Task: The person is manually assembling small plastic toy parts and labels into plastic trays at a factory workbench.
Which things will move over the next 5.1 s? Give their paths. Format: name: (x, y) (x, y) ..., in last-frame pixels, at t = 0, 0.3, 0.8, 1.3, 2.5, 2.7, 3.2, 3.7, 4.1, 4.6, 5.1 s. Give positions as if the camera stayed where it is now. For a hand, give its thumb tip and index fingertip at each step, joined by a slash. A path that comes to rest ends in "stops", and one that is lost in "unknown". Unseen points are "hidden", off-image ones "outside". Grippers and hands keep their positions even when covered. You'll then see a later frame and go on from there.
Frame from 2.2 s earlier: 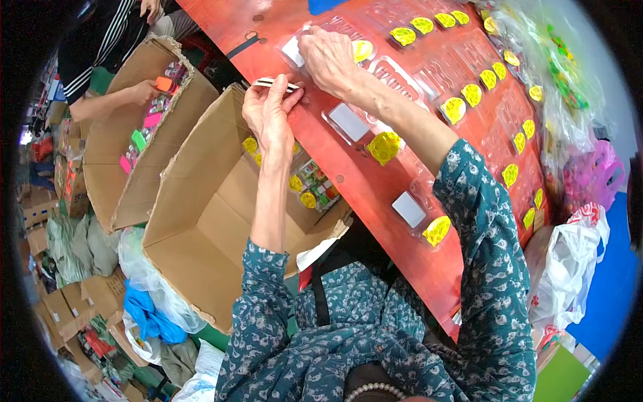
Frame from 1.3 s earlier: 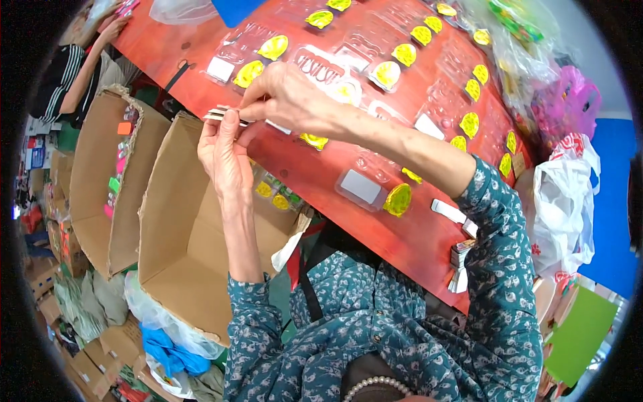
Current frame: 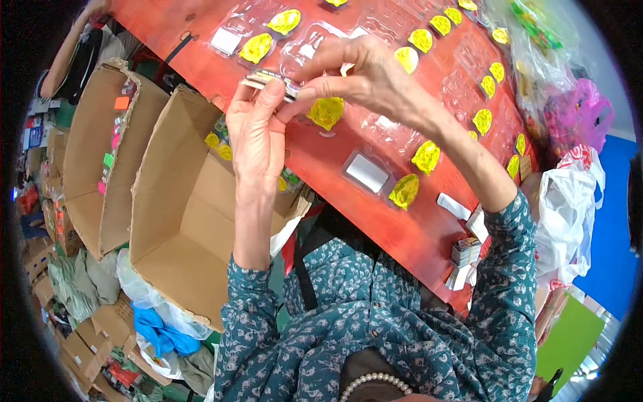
stack of printed cards: (271, 84) (265, 88) (258, 86) (257, 91) (249, 64) (247, 61) (254, 56) (254, 60) (252, 67) (251, 71) (261, 58)
white-backed card: hidden hidden hidden (288, 28) outside stops
left hand: (274, 84)/(274, 72) (283, 90)/(269, 81) (269, 86)/(263, 80) (258, 86)/(256, 82) (249, 58)/(252, 54) (254, 56)/(252, 51) (251, 53)/(250, 48) (259, 57)/(253, 48) (242, 60)/(255, 52) (239, 61)/(253, 54) (256, 51)/(261, 42)
right hand: (307, 92)/(305, 78) (305, 105)/(294, 93) (295, 91)/(292, 94) (320, 36)/(310, 28) (270, 8)/(271, 13) (276, 64)/(274, 54) (281, 53)/(279, 56) (281, 51)/(280, 52) outside outside outside

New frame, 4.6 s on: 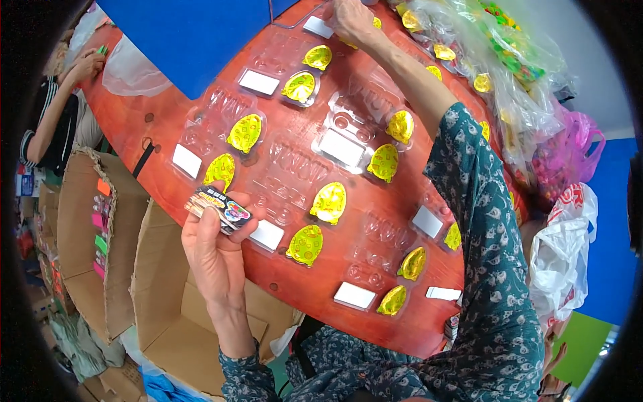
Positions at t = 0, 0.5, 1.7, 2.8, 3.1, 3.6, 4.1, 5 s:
stack of printed cards: (219, 209) (226, 194) (269, 214) (280, 219) (280, 214) (297, 220) (305, 218) (313, 272)
white-backed card: hidden hidden (284, 190) (382, 74) (381, 75) (387, 77) (384, 74) (391, 78)
left hand: (204, 205)/(218, 182) (218, 192)/(223, 169) (273, 211)/(266, 191) (276, 214)/(280, 196) (274, 210)/(278, 195) (293, 217)/(296, 195) (303, 213)/(304, 197) (330, 272)/(316, 247)
right hand: (331, 13)/(333, 15) (270, 43)/(278, 44) (317, 192)/(316, 186) (396, 68)/(390, 64) (384, 70)/(389, 65) (392, 71)/(394, 60) (393, 70)/(396, 64) (354, 280)/(362, 276)

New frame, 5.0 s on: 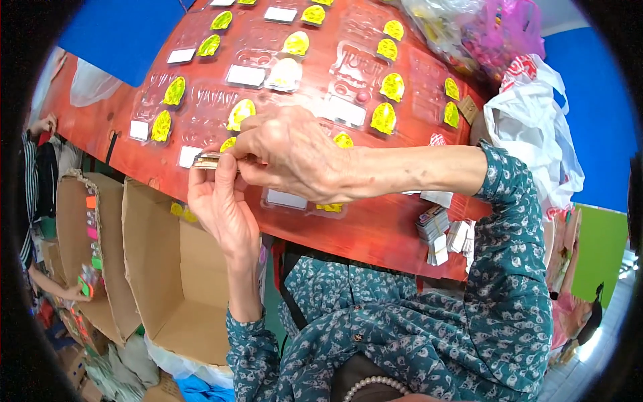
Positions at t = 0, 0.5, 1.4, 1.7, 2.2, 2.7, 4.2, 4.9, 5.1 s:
stack of printed cards: (213, 161) (249, 164) (257, 153) (274, 145) (275, 152) (250, 185) (334, 196) (353, 242) (350, 245)
white-backed card: hidden (265, 142) (368, 3) (374, 10) (401, 44) (430, 90) (426, 110) stops
left hand: (226, 156)/(217, 144) (250, 159)/(244, 147) (252, 146)/(252, 136) (271, 138)/(268, 130) (266, 145)/(268, 134) (240, 184)/(249, 166) (335, 190)/(337, 178) (350, 237)/(354, 220) (347, 239)/(353, 219)
right hand: (252, 162)/(260, 158) (286, 135)/(284, 131) (379, 0)/outside (384, 9)/(384, 7) (414, 27)/(412, 24) (452, 85)/(450, 86) (392, 183)/(385, 139) (362, 258)/(341, 222) (359, 268)/(341, 226)

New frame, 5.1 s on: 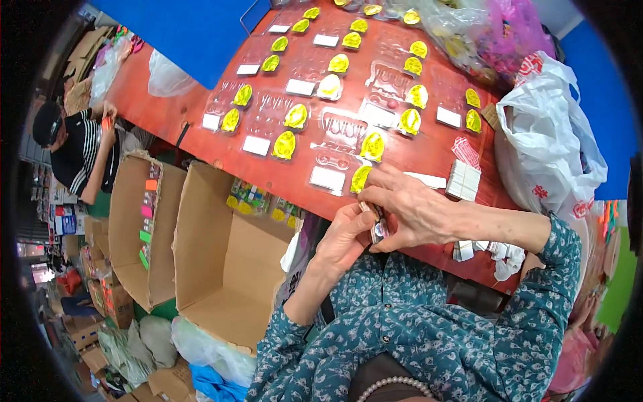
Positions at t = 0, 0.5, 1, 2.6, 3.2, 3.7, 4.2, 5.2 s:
stack of printed cards: (375, 221) (388, 230) (394, 230) (429, 131) (405, 96) (389, 95) (374, 92) (355, 104)
white-backed card: (279, 28) (279, 28) (279, 28) (281, 33) (293, 27) stops
white-backed card: hidden hidden hidden hidden hidden hidden (387, 76) (387, 63)
left hand: (371, 212)/(381, 203) (382, 218)/(393, 212) (388, 218)/(397, 212) (275, 25)/(278, 24) (390, 69)/(406, 90) (377, 80)/(397, 92) (371, 80)/(389, 91) (353, 90)/(369, 102)
right hand: (381, 244)/(367, 201) (392, 255)/(382, 210) (397, 255)/(387, 212) (436, 153)/(428, 114) (405, 119)/(405, 74) (390, 118)/(393, 76) (403, 86)/(402, 82) (401, 59)/(400, 57)

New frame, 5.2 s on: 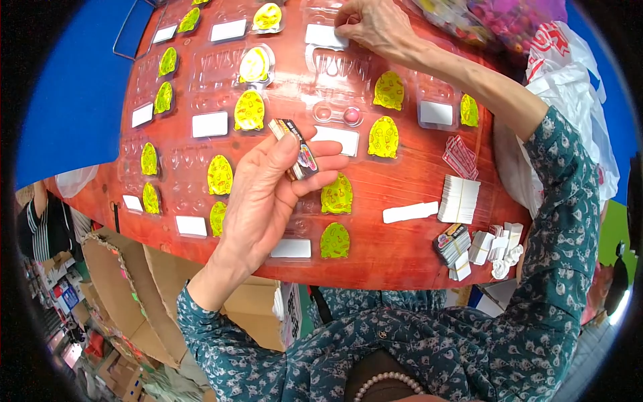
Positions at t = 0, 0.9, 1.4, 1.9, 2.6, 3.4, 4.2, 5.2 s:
stack of printed cards: (293, 149) (288, 150) (296, 144) (327, 87) (314, 74) (468, 223) (472, 186) (490, 207)
bunch of red-and-white label strips: (410, 212) (410, 212) (410, 212) (410, 212) (410, 212) (410, 212) (410, 212) (413, 196)
left hand: (283, 133)/(313, 130) (274, 134)/(307, 130) (291, 125)/(317, 123) (328, 69)/(340, 81) (298, 56)/(311, 67) (446, 220)/(447, 203) (385, 200)/(389, 196) (390, 189)/(397, 179)
right hand: (347, 26)/(344, 21) (338, 30)/(338, 24) (352, 32)/(342, 30) (351, 32)/(338, 28) (367, 33)/(371, 16) (476, 216)/(480, 205) (483, 190)/(483, 184) (424, 194)/(428, 188)

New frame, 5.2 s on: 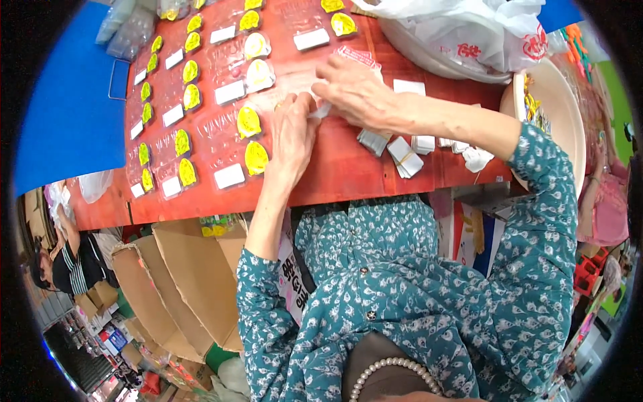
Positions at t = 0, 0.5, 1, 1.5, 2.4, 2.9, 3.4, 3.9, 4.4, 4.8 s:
bunch of red-and-white label strips: (320, 109) (300, 88) (307, 112) (288, 125) (244, 143) (254, 144) (287, 137) (290, 126) (287, 123) (294, 121)
single white-backed label strip: hidden hidden hidden hidden hidden (257, 136) (311, 3) (309, 13) stops
left hand: (313, 118)/(310, 105) (287, 105)/(273, 98) (284, 108)/(298, 92) (259, 121)/(280, 104) (247, 139)/(246, 129) (250, 139)/(250, 128) (280, 130)/(286, 121) (283, 119)/(289, 111) (279, 115)/(286, 108) (287, 114)/(293, 105)
right hand: (335, 105)/(321, 92) (323, 96)/(329, 92) (355, 54)/(360, 49) (319, 119)/(303, 95) (276, 142)/(275, 135) (280, 127)/(280, 122) outside (315, 3)/(316, 1) (309, 6)/(310, 4) (313, 3)/(310, 5)

